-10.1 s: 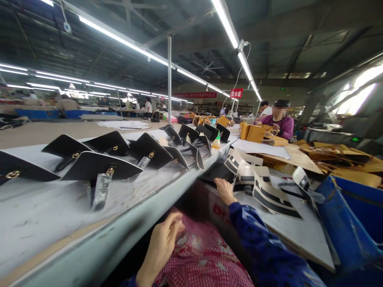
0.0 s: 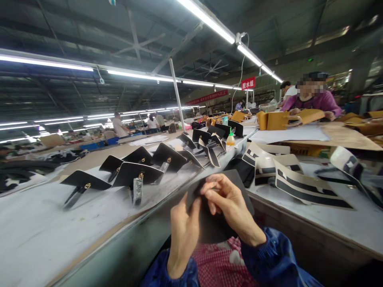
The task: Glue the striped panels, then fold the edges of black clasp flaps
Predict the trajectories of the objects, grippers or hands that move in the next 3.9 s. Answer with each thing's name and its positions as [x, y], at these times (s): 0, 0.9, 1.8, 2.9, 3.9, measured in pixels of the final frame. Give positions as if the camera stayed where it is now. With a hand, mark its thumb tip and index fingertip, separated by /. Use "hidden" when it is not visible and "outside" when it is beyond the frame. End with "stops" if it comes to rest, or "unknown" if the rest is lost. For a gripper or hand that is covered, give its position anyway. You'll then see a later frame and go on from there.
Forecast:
plain black lining panel: [212, 214] [206, 215] [205, 206] [208, 197] [200, 211]
left hand: [199, 196]/[203, 197] [190, 201]/[188, 191] [193, 204]/[197, 191] [196, 210]/[204, 195] [196, 202]/[201, 188]
right hand: [205, 186]/[207, 181] [208, 179]/[210, 174] [193, 198]/[200, 196] [205, 188]/[208, 189] [194, 198]/[200, 197]

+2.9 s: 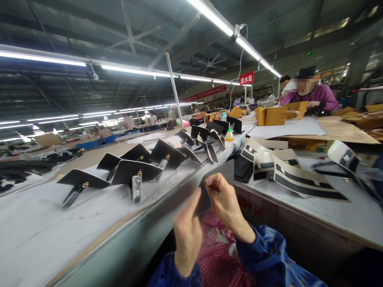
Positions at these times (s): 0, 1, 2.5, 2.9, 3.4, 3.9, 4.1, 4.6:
plain black lining panel: [208, 194] [200, 208] [196, 199] [205, 205] [204, 222] [201, 212] [201, 212] [205, 215]
right hand: [205, 185]/[208, 186] [194, 195]/[200, 194] [196, 188]/[196, 200] [204, 178]/[206, 188] [202, 191]/[205, 202] [197, 187]/[197, 199] [199, 183]/[202, 191] [223, 176]/[224, 190]

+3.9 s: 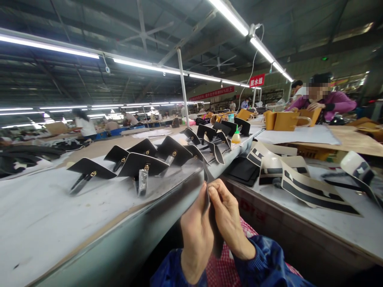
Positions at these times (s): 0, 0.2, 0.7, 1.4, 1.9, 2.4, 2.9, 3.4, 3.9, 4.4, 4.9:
plain black lining panel: [211, 211] [211, 211] [217, 215] [215, 190] [207, 211] [206, 211] [204, 213] [201, 211] [183, 209] [211, 197] [218, 190]
left hand: [207, 201]/[207, 186] [210, 210]/[212, 190] [201, 220]/[203, 199] [208, 211]/[210, 192] [194, 210]/[197, 195] [194, 208]/[198, 196] [190, 207]/[191, 194] [186, 204]/[187, 193] [165, 202]/[165, 194] [230, 245]/[239, 227] [148, 148]/[105, 154]
right hand: [209, 185]/[207, 198] [211, 181]/[213, 190] [237, 177]/[235, 191] [211, 184]/[212, 196] [228, 172]/[216, 176] [218, 185]/[218, 180] [221, 178]/[214, 175] [222, 181]/[219, 178] [234, 167]/[233, 169] [218, 182]/[218, 175] unknown

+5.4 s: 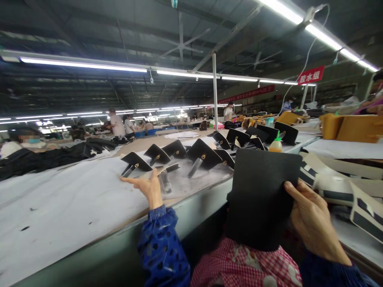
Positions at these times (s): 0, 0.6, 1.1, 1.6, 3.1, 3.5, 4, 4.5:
plain black lining panel: [262, 199] [263, 209] [272, 228] [290, 266] [293, 268] [289, 267] [274, 263] [266, 252]
black clasp flap with striped cream underside: [157, 172] [146, 178] [142, 185] [204, 208] [256, 208] [245, 206] [238, 204] [242, 210]
left hand: [158, 169]/[128, 175] [142, 174]/[141, 173] [122, 181]/[126, 183] [176, 206]/[178, 201] [248, 230]/[247, 202] [245, 220]/[248, 201] [241, 208]/[247, 205] [229, 213]/[238, 210]

